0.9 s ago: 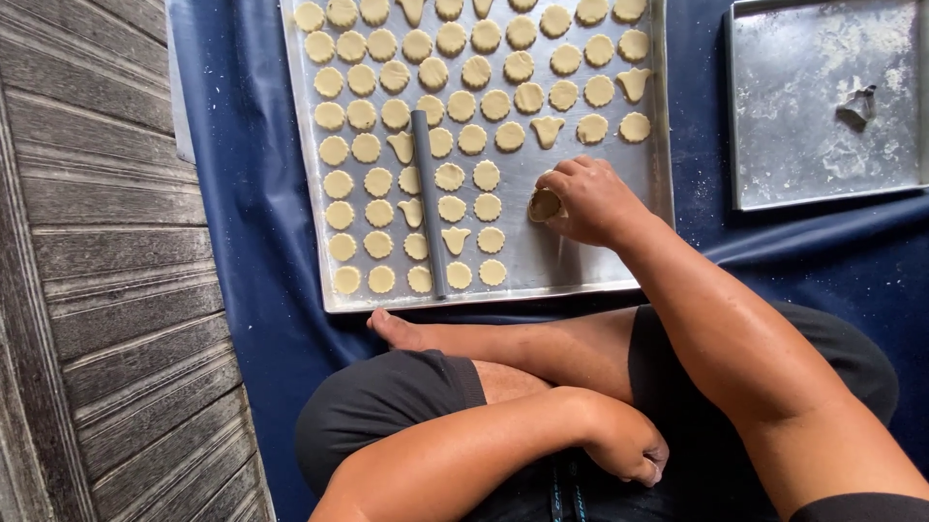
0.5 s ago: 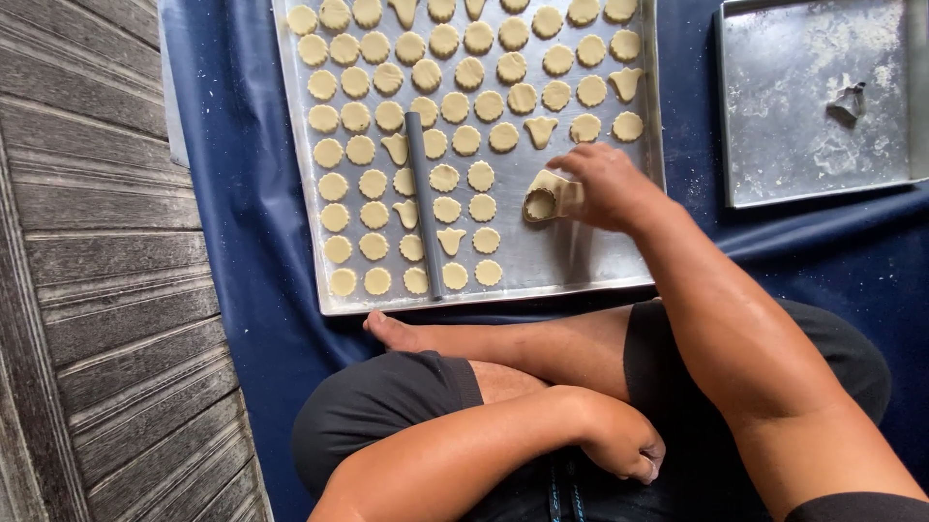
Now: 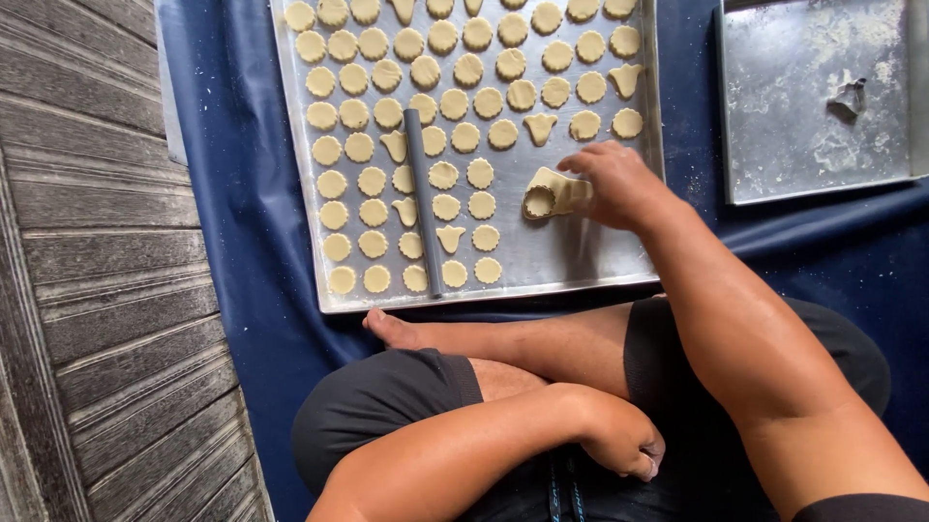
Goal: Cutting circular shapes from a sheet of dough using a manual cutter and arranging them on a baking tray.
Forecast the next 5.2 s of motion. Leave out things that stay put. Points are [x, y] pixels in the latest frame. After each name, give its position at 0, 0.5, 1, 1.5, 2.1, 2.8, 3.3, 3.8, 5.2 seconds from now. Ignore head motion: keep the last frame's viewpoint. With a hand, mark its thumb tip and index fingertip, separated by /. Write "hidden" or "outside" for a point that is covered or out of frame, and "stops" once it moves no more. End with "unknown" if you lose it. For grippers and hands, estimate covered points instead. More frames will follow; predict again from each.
round fluted metal cookie cutter: [539, 202] [539, 205] [535, 210] [537, 205] [538, 205] [539, 204] [565, 172] [566, 199] [566, 196]
right hand: [578, 211]/[562, 171] [549, 218]/[534, 190] [538, 214]/[533, 192] [555, 211]/[545, 164] [458, 193]/[474, 124] [532, 215]/[544, 187] [560, 185]/[572, 159] [570, 210]/[566, 180] [572, 216]/[566, 180]

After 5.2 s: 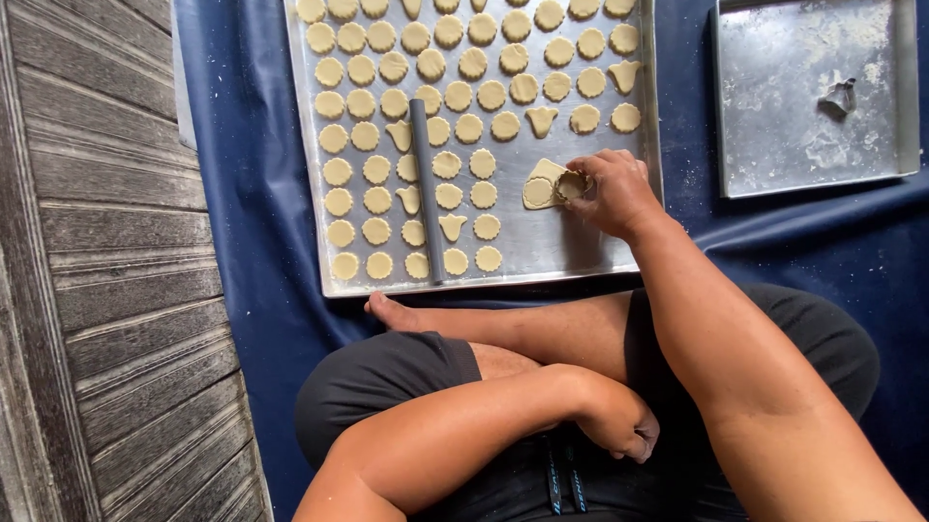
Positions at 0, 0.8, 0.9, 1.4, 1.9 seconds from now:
right hand: [576, 205]/[571, 170] [503, 143]/[535, 88] [495, 158]/[526, 91] [495, 161]/[527, 88] [568, 179]/[571, 157]

